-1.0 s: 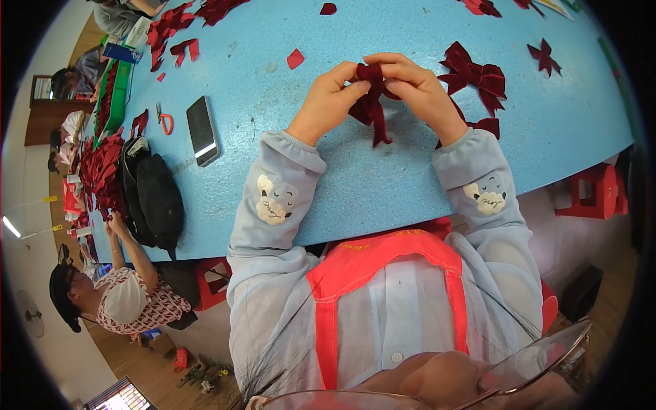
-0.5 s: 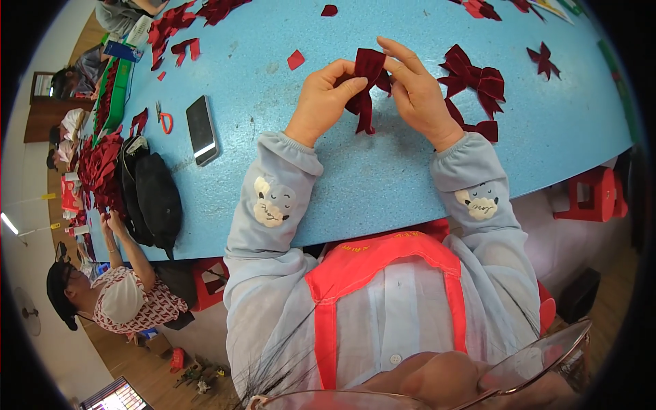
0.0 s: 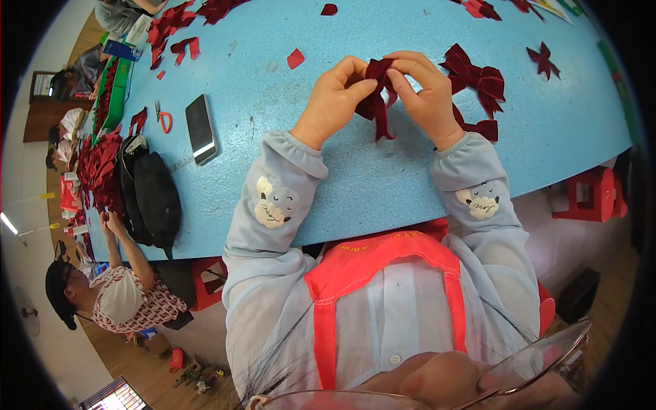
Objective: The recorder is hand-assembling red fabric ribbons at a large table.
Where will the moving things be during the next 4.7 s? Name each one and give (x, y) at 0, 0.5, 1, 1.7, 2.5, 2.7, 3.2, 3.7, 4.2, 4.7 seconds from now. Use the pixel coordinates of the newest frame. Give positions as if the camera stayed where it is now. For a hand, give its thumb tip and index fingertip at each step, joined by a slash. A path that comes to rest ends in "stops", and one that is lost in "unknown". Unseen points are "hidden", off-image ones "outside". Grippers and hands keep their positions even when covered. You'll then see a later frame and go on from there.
dark red velvet ribbon bow: (376, 88) (391, 84) (399, 95) (404, 87) (417, 78) (414, 78) (409, 83) (398, 73) (396, 70) (411, 67)
left hand: (373, 78)/(374, 78) (385, 91)/(387, 83) (394, 91)/(396, 87) (369, 87)/(370, 78) (405, 93)/(403, 90) (400, 88)/(398, 84) (397, 68)/(408, 68) (372, 59)/(383, 54) (385, 67)/(378, 48) (388, 86)/(378, 65)
right hand: (391, 77)/(391, 64) (399, 71)/(391, 59) (398, 69)/(388, 61) (417, 58)/(410, 51) (435, 61)/(428, 53) (431, 62)/(425, 55) (425, 63)/(421, 55) (429, 68)/(422, 55) (425, 62)/(418, 52) (435, 62)/(423, 56)

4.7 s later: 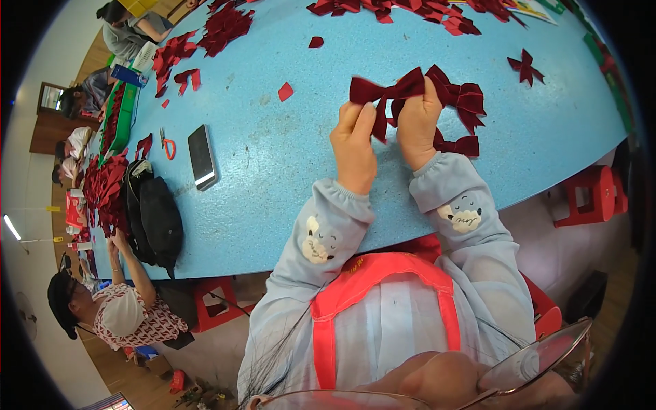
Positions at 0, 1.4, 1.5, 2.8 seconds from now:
dark red velvet ribbon bow: (387, 93) (356, 104) (355, 105) (340, 119)
left hand: (366, 114)/(357, 94) (333, 122)/(342, 122) (330, 122)/(342, 121) (339, 125)/(333, 121)
right hand: (410, 86)/(400, 81) (365, 93)/(355, 92) (365, 93)/(355, 92) (355, 116)/(346, 107)

